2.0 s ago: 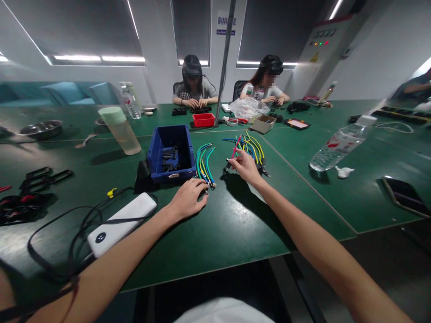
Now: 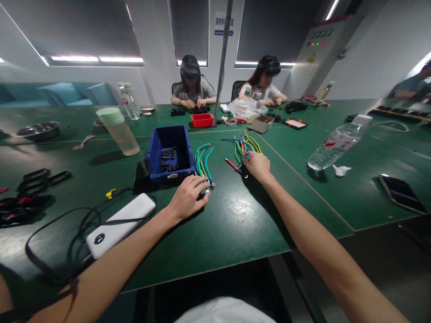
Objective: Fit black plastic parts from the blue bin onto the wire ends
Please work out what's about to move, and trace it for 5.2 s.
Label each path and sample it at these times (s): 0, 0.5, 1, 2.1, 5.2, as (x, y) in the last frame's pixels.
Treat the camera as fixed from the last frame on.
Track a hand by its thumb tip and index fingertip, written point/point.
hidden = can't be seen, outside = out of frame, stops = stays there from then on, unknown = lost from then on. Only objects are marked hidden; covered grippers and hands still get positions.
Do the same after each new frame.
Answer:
yellow wire with ring terminal: (198, 161) (199, 161) (199, 160) (217, 159) (228, 149)
left hand: (208, 194)/(214, 186) (207, 194)/(213, 185) (206, 193)/(212, 184) (210, 203)/(218, 199) (165, 208)/(162, 204)
right hand: (245, 159)/(245, 156) (245, 160)/(244, 160) (244, 158)/(244, 158) (212, 170)/(211, 174) (227, 157)/(226, 163)

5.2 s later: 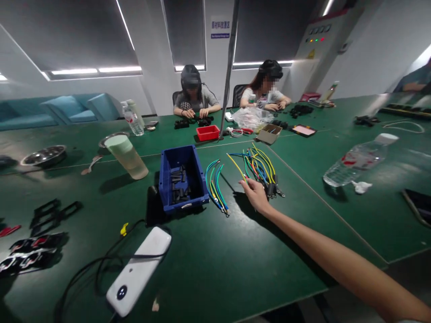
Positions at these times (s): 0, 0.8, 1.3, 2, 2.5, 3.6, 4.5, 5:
yellow wire with ring terminal: (242, 173) (255, 171) (258, 175) (258, 181) (257, 181) (262, 182) stops
black plastic sleeve: hidden hidden (189, 181) (212, 207) (214, 207) stops
left hand: (187, 258)/(183, 250) (190, 184)/(190, 181) (195, 182)/(192, 179) (217, 210)/(214, 206) (219, 209)/(217, 208) (221, 211)/(222, 209) (220, 211)/(222, 211) (219, 210)/(220, 205)
right hand: (242, 182)/(240, 187) (256, 179)/(246, 181) (247, 183)/(250, 181) (242, 195)/(248, 185) (238, 191)/(244, 187) (239, 193)/(243, 193) stops

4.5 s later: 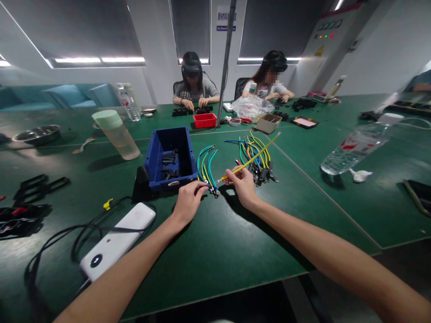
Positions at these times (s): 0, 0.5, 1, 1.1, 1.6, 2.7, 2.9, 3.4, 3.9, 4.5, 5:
yellow wire with ring terminal: (252, 160) (252, 162) (251, 165) (250, 166) (247, 166) stops
right hand: (227, 171)/(233, 172) (226, 172)/(232, 174) (226, 173)/(231, 176) (225, 173)/(231, 177) (224, 173)/(230, 177) (223, 175)/(228, 178) stops

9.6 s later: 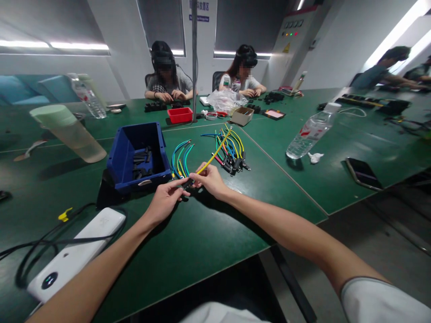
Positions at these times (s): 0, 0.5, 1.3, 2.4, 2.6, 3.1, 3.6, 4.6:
yellow wire with ring terminal: (211, 159) (213, 157) (214, 149) (227, 139) (229, 142) (227, 145) (225, 148) (224, 148)
black plastic sleeve: (188, 183) (188, 182) (193, 174) (228, 162) (229, 164) hidden hidden hidden
left hand: (186, 188)/(189, 179) (188, 188)/(189, 179) (181, 189)/(186, 182) (185, 195)/(190, 190) (184, 195)/(190, 191) (184, 195)/(187, 192) (185, 193)/(189, 189) (184, 193)/(191, 190)
right hand: (189, 175)/(197, 175) (190, 175)/(196, 172) (197, 166)/(202, 151) (226, 151)/(227, 155) (228, 152)/(229, 153) (230, 155)/(230, 157) (228, 157)/(230, 158) (223, 159)/(226, 159)

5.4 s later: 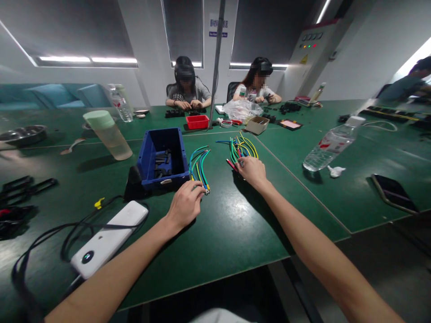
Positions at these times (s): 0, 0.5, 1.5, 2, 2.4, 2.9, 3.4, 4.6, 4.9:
blue wire with ring terminal: (198, 167) (198, 167) (219, 168) (223, 165) (228, 166) (231, 163) (232, 159) (225, 165) (226, 163)
left hand: (201, 195)/(208, 194) (199, 196)/(208, 195) (210, 205)/(214, 206) (209, 202)/(213, 203) (173, 163)/(178, 159) (169, 165)/(170, 164) (170, 156)/(170, 154) (195, 183)/(198, 185) (199, 186)/(199, 184)
right hand: (238, 164)/(239, 162) (233, 164)/(234, 165) (211, 180)/(212, 181) (212, 179)/(215, 179) (219, 171)/(223, 171) (221, 168)/(219, 171) (224, 165)/(224, 171) (217, 171)/(221, 171) (217, 169)/(220, 169)

